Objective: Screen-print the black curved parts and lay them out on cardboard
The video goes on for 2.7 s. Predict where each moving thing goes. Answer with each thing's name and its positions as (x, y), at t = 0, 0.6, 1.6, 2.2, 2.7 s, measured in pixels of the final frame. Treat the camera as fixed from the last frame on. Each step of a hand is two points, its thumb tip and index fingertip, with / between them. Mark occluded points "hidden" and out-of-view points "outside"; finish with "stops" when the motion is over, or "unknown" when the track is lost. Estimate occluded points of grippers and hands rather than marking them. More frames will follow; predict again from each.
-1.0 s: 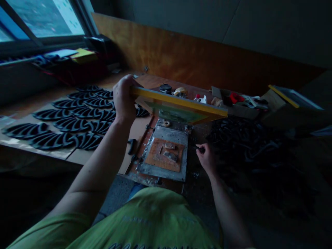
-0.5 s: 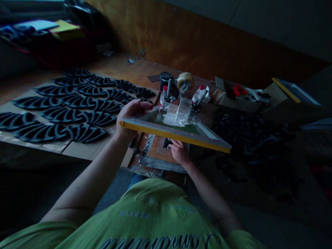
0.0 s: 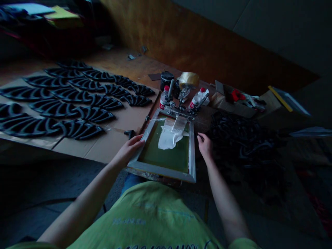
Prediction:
screen-printing frame with green mesh: (167, 146) hidden (165, 145) (166, 145) (181, 123)
small ink-covered squeegee: (179, 124) (173, 128) (167, 142) (166, 145) (179, 107)
right hand: (194, 135)/(194, 131) (175, 135)/(177, 132) (170, 146)/(166, 147) (168, 147)/(166, 146) unknown

